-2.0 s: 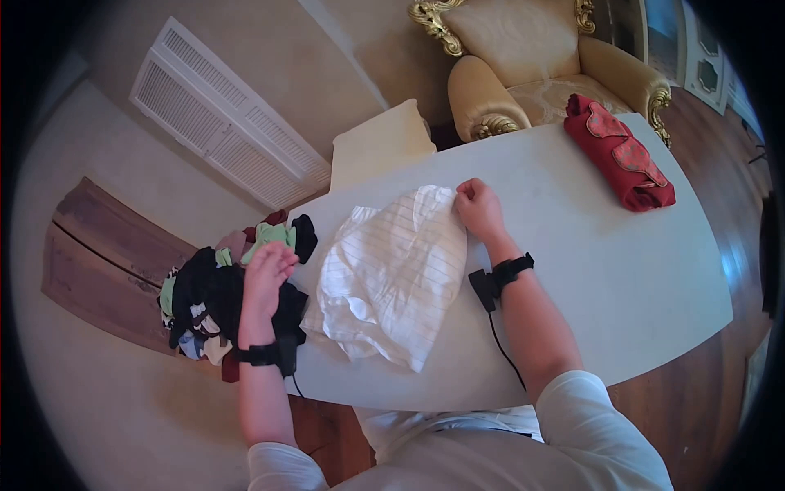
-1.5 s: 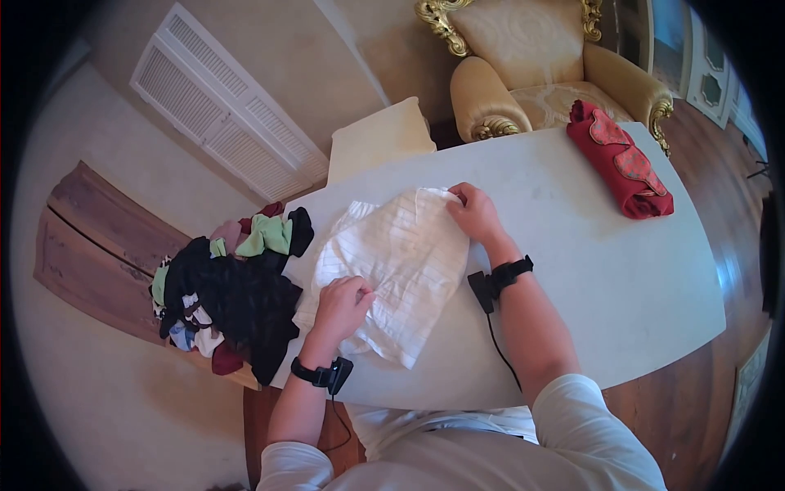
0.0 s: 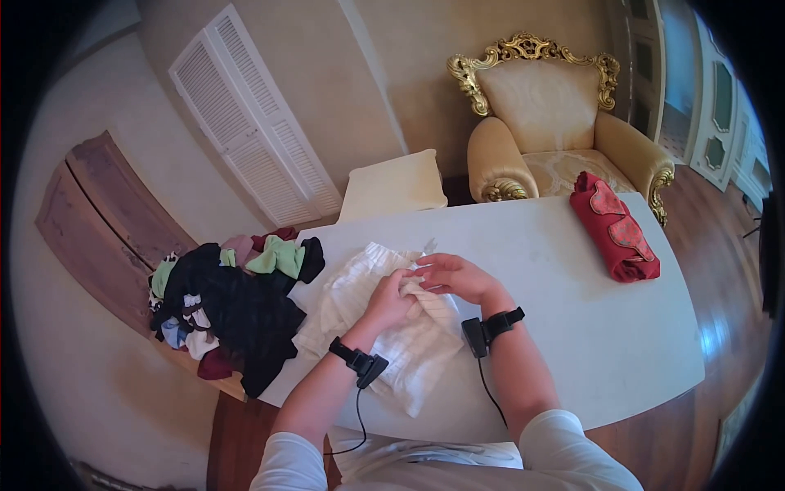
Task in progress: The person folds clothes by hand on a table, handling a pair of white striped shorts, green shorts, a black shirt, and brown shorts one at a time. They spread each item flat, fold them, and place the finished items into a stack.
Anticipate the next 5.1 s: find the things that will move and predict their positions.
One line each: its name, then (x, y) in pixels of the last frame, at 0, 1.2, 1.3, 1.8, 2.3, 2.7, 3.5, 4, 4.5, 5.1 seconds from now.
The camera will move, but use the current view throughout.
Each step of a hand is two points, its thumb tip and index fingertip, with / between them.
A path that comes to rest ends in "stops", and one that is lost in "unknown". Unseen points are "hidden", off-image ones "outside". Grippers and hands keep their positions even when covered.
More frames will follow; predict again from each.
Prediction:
white striped shorts: (383, 322) (409, 292) (410, 285) (417, 286) (421, 321) (392, 272) (328, 327) (370, 312) (394, 332) (385, 340)
left hand: (416, 297)/(408, 270) (326, 259)/(323, 240) (329, 253)/(326, 239) (328, 257)/(318, 247) (433, 299)/(418, 244) (355, 208)/(347, 185) (258, 260)/(277, 244) (263, 238)/(267, 220) (321, 325)/(318, 310) (316, 339)/(315, 341)
right hand: (426, 278)/(417, 264) (480, 207)/(483, 194) (488, 201)/(489, 187) (493, 205)/(491, 190) (429, 238)/(417, 221) (448, 271)/(441, 248) (378, 329)/(360, 283) (474, 211)/(478, 197) (452, 229)/(456, 195) (380, 354)/(371, 330)

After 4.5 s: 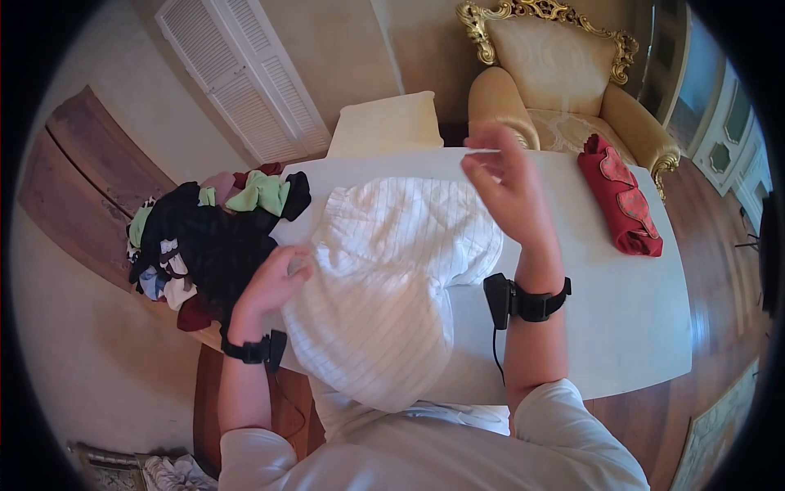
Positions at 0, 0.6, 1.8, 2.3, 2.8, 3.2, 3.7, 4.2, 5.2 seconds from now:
white striped shorts: (386, 276) (375, 284) (406, 253) (415, 246) (418, 235) (412, 233) (418, 228) (423, 251) (430, 269)
left hand: (307, 267)/(304, 250) (300, 283)/(299, 284) (377, 249)/(359, 220) (380, 231)/(365, 203) unknown
right hand: (468, 164)/(475, 128) (373, 301)/(362, 273) (414, 214)/(426, 186) (421, 205)/(431, 178) (421, 201)/(431, 176) (435, 242)/(442, 227) (396, 322)/(394, 290) (475, 361)/(452, 318) (500, 279)/(507, 263)

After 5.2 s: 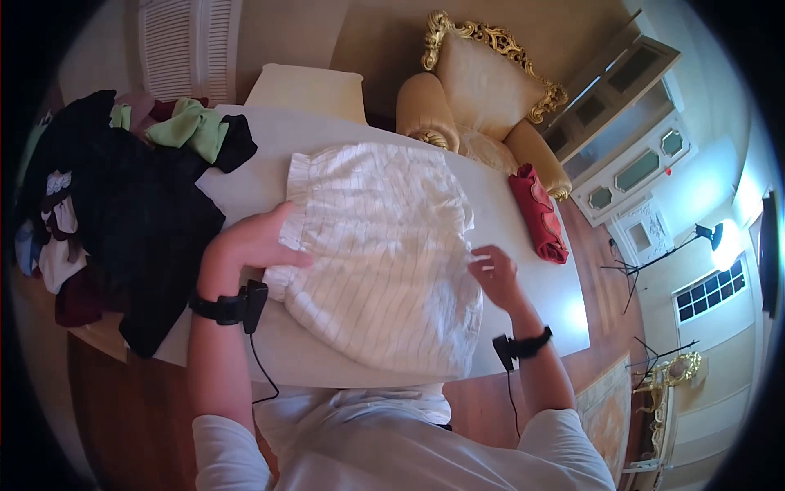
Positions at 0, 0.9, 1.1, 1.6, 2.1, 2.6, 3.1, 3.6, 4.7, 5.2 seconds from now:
white striped shorts: (383, 252) (381, 247) (373, 253) (378, 254) (389, 255) (395, 258) (399, 258) (386, 251) stops
left hand: (304, 263)/(295, 209) (304, 269)/(292, 206) (296, 278)/(298, 211) (306, 253)/(307, 202) (303, 305)/(315, 227) (330, 301)/(332, 273) (343, 302)/(343, 265) (356, 332)/(339, 303) (381, 324)/(381, 308) (382, 323)/(376, 298)
right hand: (469, 267)/(474, 254) (468, 218)/(489, 208) (467, 267)/(482, 258) (419, 379)/(424, 328) (458, 385)/(445, 330) (446, 384)/(447, 328) (471, 375)/(457, 334) (493, 323)/(480, 319) (489, 241)/(488, 231) (445, 299)/(447, 281)

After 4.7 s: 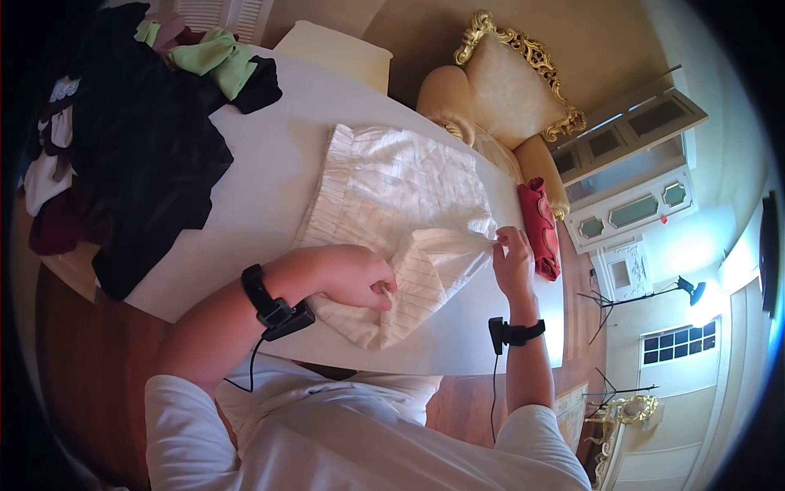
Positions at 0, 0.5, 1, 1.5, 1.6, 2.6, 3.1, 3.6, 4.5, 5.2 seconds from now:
white striped shorts: (402, 227) (400, 228) (402, 238) (408, 237) (404, 236) (408, 251) (428, 229) (416, 232) (405, 229) (399, 224)
left hand: (386, 309)/(385, 292) (387, 308)/(382, 280) (380, 302)/(367, 265) (376, 277)/(366, 253) (373, 273)/(363, 249) (342, 274)/(331, 238) (338, 236)/(349, 220) (313, 196)/(317, 184) (386, 258)/(381, 211) (359, 238)/(362, 220)
right hand: (498, 245)/(500, 235) (448, 293)/(453, 276) (489, 336)/(486, 332) (474, 305)/(484, 272) (479, 335)/(483, 306) (455, 377)/(455, 368) (560, 288)/(558, 277) (459, 355)/(458, 335) (440, 277)/(437, 257) (455, 270)/(455, 246)

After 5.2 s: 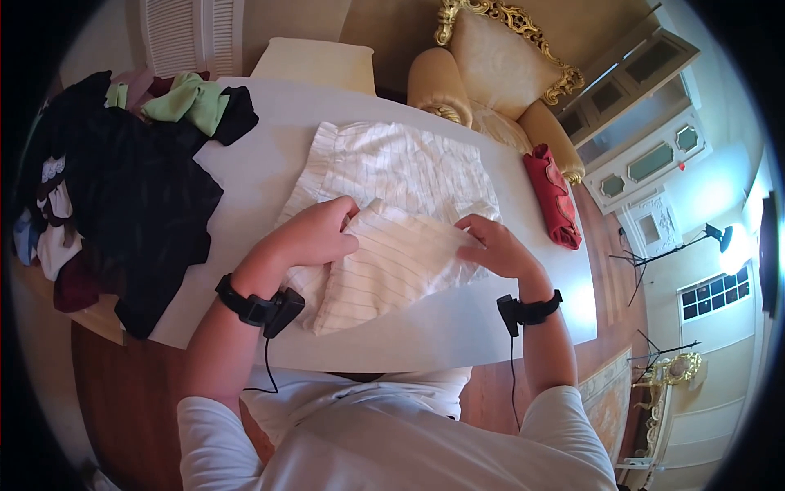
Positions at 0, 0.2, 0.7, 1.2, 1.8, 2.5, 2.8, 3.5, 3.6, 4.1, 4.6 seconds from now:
white striped shorts: (392, 218) (393, 220) (391, 220) (389, 220) (396, 214) (377, 222) stops
left hand: (351, 241)/(354, 222) (341, 259)/(345, 226) (334, 320)/(369, 246) (360, 236)/(359, 200) (363, 266)/(363, 246) (363, 266)/(366, 234) (363, 267)/(366, 236) (364, 256)/(362, 217) (363, 256)/(362, 220) (360, 253)/(360, 210) (359, 241)/(363, 202)
right hand: (461, 255)/(457, 230) (463, 236)/(466, 213) (426, 289)/(431, 242) (457, 235)/(458, 209) (473, 178)/(479, 181) (414, 200)/(418, 187) (383, 198)/(388, 187) (380, 187)/(390, 183) (376, 189)/(387, 183) (392, 170)/(393, 168) (416, 224)/(410, 209)

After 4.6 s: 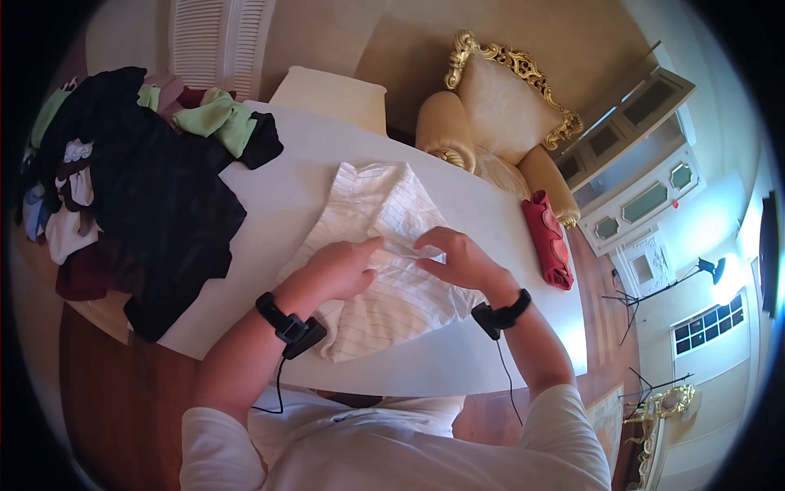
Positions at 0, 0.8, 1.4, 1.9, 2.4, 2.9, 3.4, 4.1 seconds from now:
left hand: (372, 274)/(377, 238) (378, 256)/(389, 221) (371, 270)/(381, 242) (371, 269)/(379, 242) unknown
right hand: (424, 262)/(420, 249) (476, 281)/(469, 258) (486, 274)/(480, 260) (488, 252)/(489, 248) (484, 270)/(482, 261) (500, 277)/(497, 269) (496, 279)/(491, 276) (466, 300)/(471, 283)

